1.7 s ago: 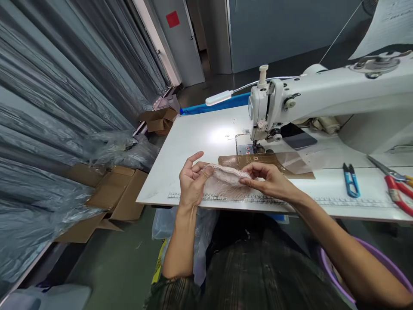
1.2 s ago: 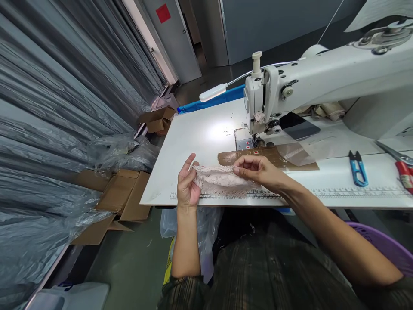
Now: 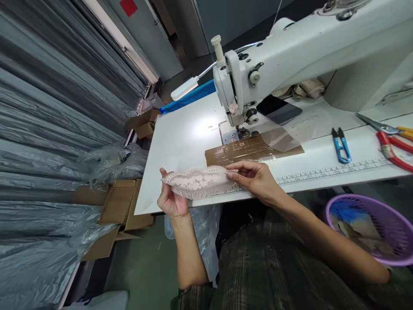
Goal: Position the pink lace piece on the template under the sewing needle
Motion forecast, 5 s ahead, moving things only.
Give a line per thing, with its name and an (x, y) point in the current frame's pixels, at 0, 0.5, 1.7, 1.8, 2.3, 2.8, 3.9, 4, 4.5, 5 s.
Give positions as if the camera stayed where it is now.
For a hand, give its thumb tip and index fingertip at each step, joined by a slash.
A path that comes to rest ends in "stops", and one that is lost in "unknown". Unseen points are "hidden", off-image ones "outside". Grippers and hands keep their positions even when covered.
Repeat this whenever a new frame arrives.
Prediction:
pink lace piece: (199, 182) (206, 183) (222, 180) (221, 179) (223, 178) (221, 178) (225, 177) (225, 177) (220, 181) (219, 180)
left hand: (165, 180)/(162, 172) (170, 186)/(165, 176) (215, 166)/(215, 148) (215, 167)/(214, 148) (216, 165)/(215, 149) (216, 165)/(216, 150) (206, 186)/(193, 175) (207, 187)/(192, 176) (195, 182)/(179, 176) (193, 167)/(178, 162)
right hand: (226, 176)/(225, 171) (231, 168)/(233, 167) (236, 160)/(238, 155) (236, 160)/(238, 154) (236, 159)/(238, 154) (235, 160)/(237, 155) (238, 160)/(243, 150) (238, 160)/(243, 150) (235, 167)/(241, 159) (237, 175)/(240, 165)

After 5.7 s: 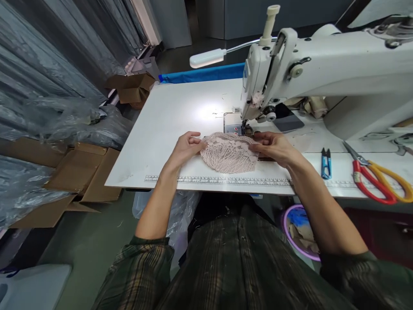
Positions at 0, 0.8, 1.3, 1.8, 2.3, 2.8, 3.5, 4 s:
pink lace piece: (228, 152) (225, 153) (226, 153) (226, 154) (226, 158) (227, 154) (301, 166) (283, 153)
left hand: (208, 145)/(202, 137) (209, 148)/(204, 142) (208, 149)/(203, 141) (210, 149)/(204, 143) (207, 148)/(205, 149) (214, 146)/(209, 151) (298, 140)/(290, 143) (276, 146)/(283, 145)
right hand: (248, 146)/(252, 138) (246, 152)/(247, 139) (248, 155)/(247, 141) (247, 153)/(248, 141) (249, 147)/(246, 149) unknown

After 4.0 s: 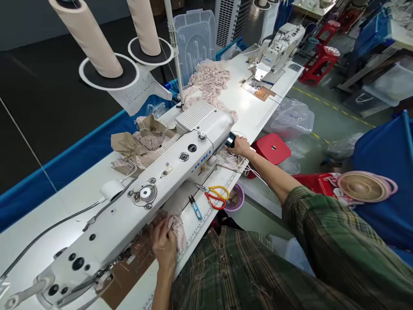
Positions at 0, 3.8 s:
pink lace piece: (175, 230) (352, 146)
phone and power bank with white cables: (231, 139) outside
left hand: (167, 232)/(172, 221) (348, 143)/(353, 147)
right hand: (224, 152)/(234, 140) outside/(392, 160)

